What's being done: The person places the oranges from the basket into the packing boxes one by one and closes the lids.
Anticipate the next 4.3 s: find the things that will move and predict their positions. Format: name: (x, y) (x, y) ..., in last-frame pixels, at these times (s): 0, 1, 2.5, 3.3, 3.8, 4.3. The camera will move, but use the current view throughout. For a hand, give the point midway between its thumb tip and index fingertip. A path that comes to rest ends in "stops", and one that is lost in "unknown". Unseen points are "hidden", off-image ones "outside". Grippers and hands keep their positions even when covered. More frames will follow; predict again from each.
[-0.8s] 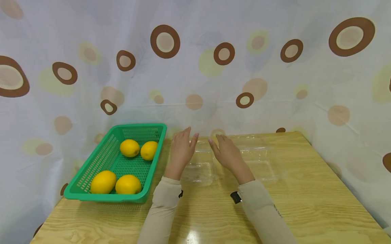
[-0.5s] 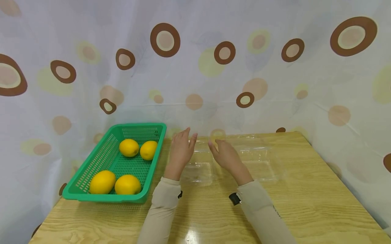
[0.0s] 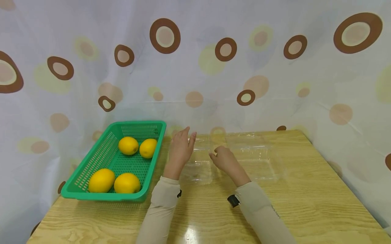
right hand: (216, 152) (218, 158) stops

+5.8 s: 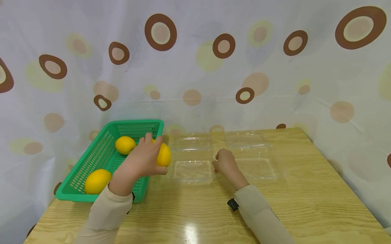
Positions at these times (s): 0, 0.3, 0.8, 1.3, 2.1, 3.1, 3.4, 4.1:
yellow-orange citrus fruit: (159, 155) (183, 152) (197, 155) (200, 163) (202, 165) stops
left hand: (170, 152) (190, 150) (203, 153) (206, 161) (209, 161) (210, 162) (208, 158) (194, 135)

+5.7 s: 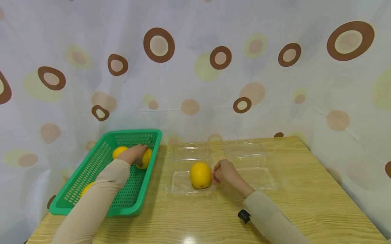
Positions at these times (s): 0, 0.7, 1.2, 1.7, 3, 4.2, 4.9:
yellow-orange citrus fruit: (144, 158) (143, 161) (142, 161) (141, 158) (156, 148) (180, 177) (180, 179)
left hand: (152, 154) (153, 156) (154, 158) (151, 155) (165, 147) (186, 174) (186, 178)

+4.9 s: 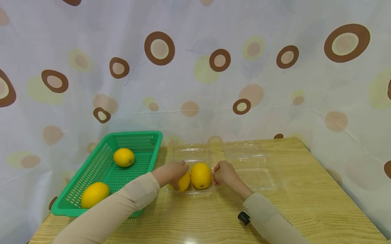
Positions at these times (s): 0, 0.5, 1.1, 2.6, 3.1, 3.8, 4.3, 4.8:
left hand: (187, 179) (191, 172) (193, 155) (179, 157) (179, 154) (177, 158) (173, 153) (174, 147)
right hand: (217, 172) (216, 172) (217, 164) (213, 154) (216, 148) (216, 138) (215, 139) (214, 145)

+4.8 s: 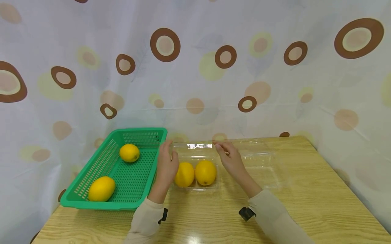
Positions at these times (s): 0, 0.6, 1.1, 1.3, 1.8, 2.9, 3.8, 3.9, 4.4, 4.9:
left hand: (178, 143) (179, 153) (182, 162) (181, 165) (180, 170) (177, 181) (179, 187) stops
right hand: (218, 143) (217, 152) (215, 161) (215, 164) (217, 167) (222, 177) stops

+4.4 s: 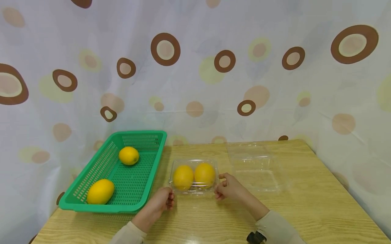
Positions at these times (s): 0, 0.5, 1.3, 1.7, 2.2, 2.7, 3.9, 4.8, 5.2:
clear plastic clamshell box: (194, 177) (194, 177) (187, 175) (183, 173) stops
clear plastic clamshell box: (254, 169) (254, 169) (254, 169) (254, 169) (254, 169) (254, 169) (254, 169) (240, 169) (232, 169)
left hand: (179, 190) (179, 189) (172, 184) (174, 183) (177, 184) (182, 187) (194, 201) (170, 176) (163, 169)
right hand: (220, 179) (220, 180) (212, 176) (206, 176) (205, 176) (211, 177) (286, 170) (268, 172) (260, 171)

